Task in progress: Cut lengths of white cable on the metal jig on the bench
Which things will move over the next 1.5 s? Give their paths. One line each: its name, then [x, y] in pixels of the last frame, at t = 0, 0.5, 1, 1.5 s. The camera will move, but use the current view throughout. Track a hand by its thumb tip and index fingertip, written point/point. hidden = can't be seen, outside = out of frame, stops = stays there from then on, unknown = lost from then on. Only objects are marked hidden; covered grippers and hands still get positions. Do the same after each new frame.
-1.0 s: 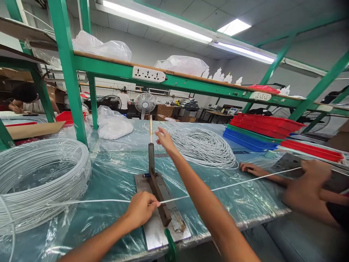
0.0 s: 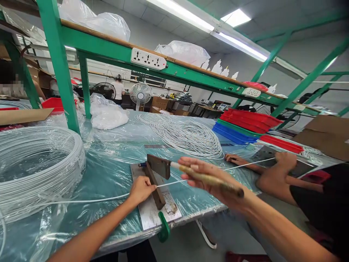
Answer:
cutter lever with blade and brass-coloured handle: [183, 169] [184, 200] [176, 218] [172, 140]
white cable: [145, 190] [146, 189] [143, 192] [130, 226]
left hand: [155, 186]/[149, 189] [156, 185]/[150, 189] [158, 185]/[149, 189] [168, 221]/[163, 232]
right hand: [189, 164]/[182, 160] [184, 213]/[183, 213] [179, 230]/[174, 212] [192, 121]/[176, 131]

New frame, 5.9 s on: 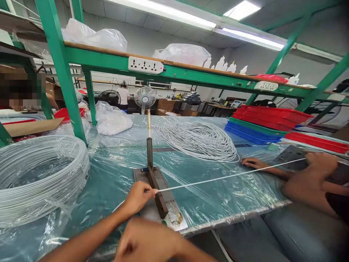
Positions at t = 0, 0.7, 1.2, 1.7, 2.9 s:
cutter lever with blade and brass-coloured handle: [149, 135] [153, 135] [185, 199] [186, 207] [149, 133]
white cable: [147, 192] [145, 190] [143, 191] [144, 190] [128, 189]
left hand: [155, 188]/[154, 199] [154, 189]/[151, 196] [153, 189]/[150, 196] [153, 189]/[149, 196] [130, 175]/[128, 181]

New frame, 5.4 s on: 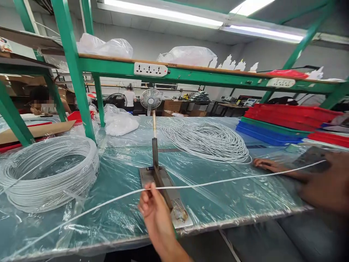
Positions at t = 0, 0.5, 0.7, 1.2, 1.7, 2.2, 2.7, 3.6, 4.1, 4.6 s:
cutter lever with blade and brass-coloured handle: [155, 135] [155, 135] [155, 135] [155, 135] [156, 135] [186, 174] [188, 197] [188, 210] [161, 135] [154, 133]
white cable: [150, 189] [127, 195] [135, 194] [149, 192] [148, 192] [147, 191] [147, 190] [141, 190] [127, 181] [129, 170]
right hand: [153, 185]/[145, 190] [105, 192]/[97, 208] unknown

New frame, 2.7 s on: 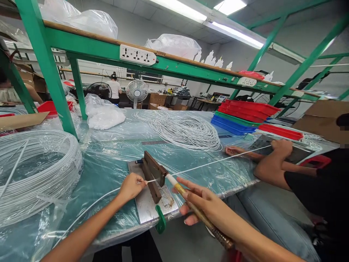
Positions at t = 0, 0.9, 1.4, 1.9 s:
cutter lever with blade and brass-coloured handle: [178, 187] [177, 198] [150, 127] [143, 126]
white cable: [136, 184] [131, 185] [116, 179] [119, 168]
left hand: [147, 181]/[144, 189] [143, 181]/[141, 190] [134, 167]/[129, 177] [117, 148]/[120, 154]
right hand: [179, 191]/[174, 178] [178, 216]/[174, 194] [160, 100]/[151, 111] [139, 115]/[139, 114]

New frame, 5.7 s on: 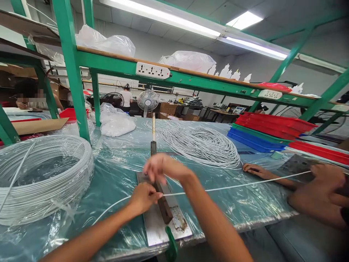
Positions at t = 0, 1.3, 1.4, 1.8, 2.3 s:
cutter lever with blade and brass-coloured handle: [154, 139] [190, 200] [190, 210] [192, 215] hidden
right hand: [148, 159]/[143, 167] [197, 209]/[189, 187] [196, 225]/[185, 204] [190, 225]/[183, 210] unknown

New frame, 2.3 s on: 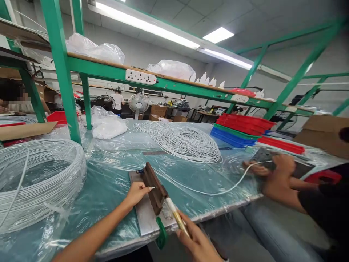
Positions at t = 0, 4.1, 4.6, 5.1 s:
white cable: [140, 191] [111, 202] [132, 193] [137, 198]

